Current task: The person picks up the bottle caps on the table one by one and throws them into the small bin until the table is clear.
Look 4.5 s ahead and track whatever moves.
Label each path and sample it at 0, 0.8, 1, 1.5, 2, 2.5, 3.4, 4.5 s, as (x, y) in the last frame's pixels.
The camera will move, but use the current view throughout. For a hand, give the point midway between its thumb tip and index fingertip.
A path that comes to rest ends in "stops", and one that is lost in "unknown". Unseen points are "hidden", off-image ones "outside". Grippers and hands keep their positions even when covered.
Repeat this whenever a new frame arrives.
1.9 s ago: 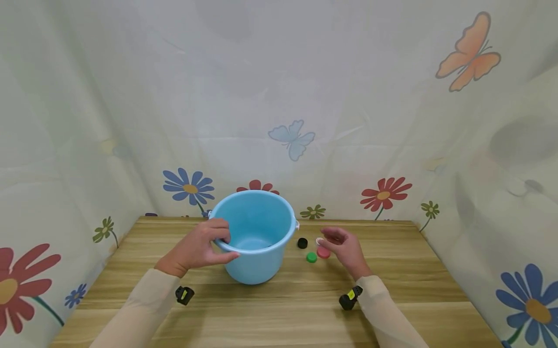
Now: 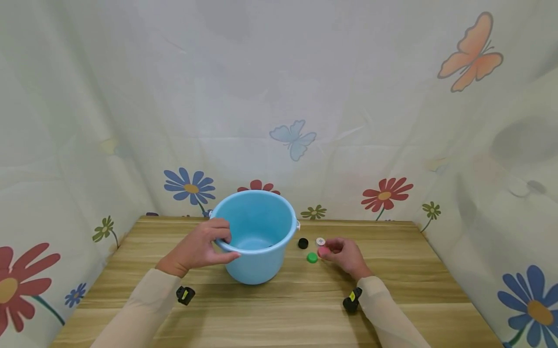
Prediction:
pink bottle cap: (323, 252) (323, 252) (323, 252) (323, 253) (324, 253) (325, 252) (324, 232) (305, 215)
right hand: (318, 247) (316, 249) (316, 249) (316, 249) (317, 250) (316, 248) (315, 229) (297, 214)

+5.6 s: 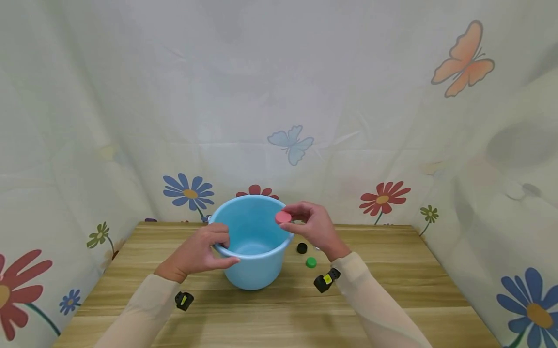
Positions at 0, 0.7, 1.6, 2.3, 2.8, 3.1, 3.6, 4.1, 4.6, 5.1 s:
right hand: (277, 217) (272, 216) (275, 210) (303, 223) (305, 245) (306, 252) (306, 257) stops

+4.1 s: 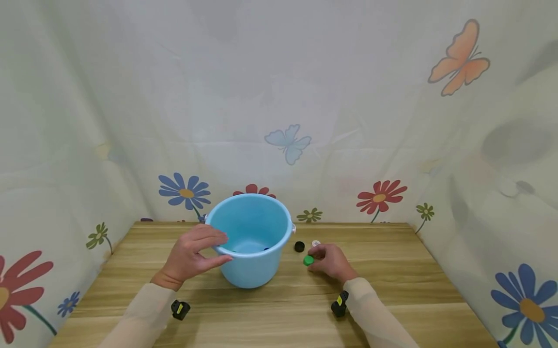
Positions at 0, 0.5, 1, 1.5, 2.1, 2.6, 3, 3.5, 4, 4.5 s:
green bottle cap: (309, 260) (308, 260) (309, 261) (313, 252) (316, 239) (317, 233) (314, 228) (309, 224) (301, 220) (293, 219)
right hand: (302, 258) (302, 258) (303, 257) (306, 249) (309, 236) (310, 231) (308, 227) (303, 222) (294, 219) (287, 217)

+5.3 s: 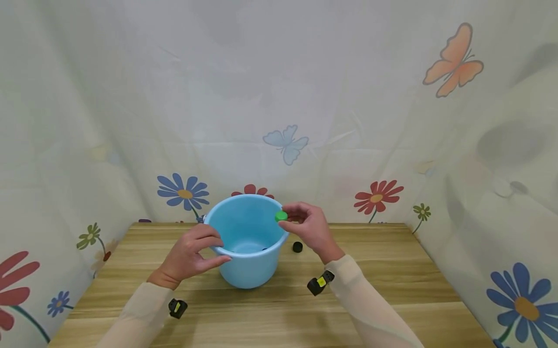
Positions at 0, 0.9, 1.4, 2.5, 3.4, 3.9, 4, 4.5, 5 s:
right hand: (276, 215) (272, 212) (270, 210) (292, 212) (301, 221) (304, 226) (304, 228) (306, 235) (307, 240)

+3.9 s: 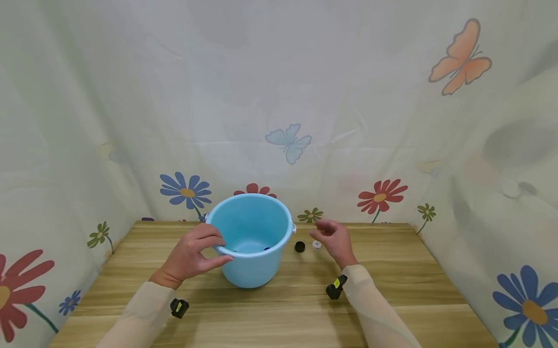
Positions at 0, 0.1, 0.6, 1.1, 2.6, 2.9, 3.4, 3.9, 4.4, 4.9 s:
right hand: (306, 226) (306, 227) (308, 235) (309, 239) stops

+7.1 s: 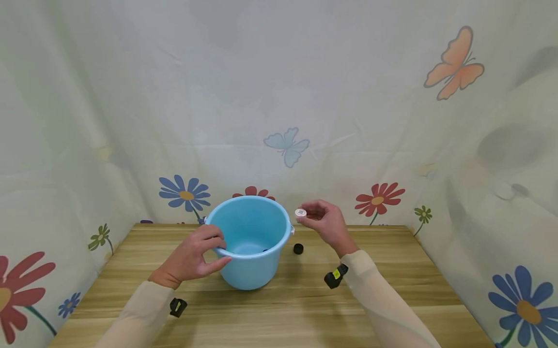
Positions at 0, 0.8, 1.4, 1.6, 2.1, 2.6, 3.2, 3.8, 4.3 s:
white bottle cap: (301, 213) (289, 213) (283, 213) (281, 213) (277, 214) (275, 213) (273, 213) (272, 212) hidden
right hand: (293, 212) (283, 212) (277, 212) (275, 212) (271, 213) (269, 213) (268, 212) stops

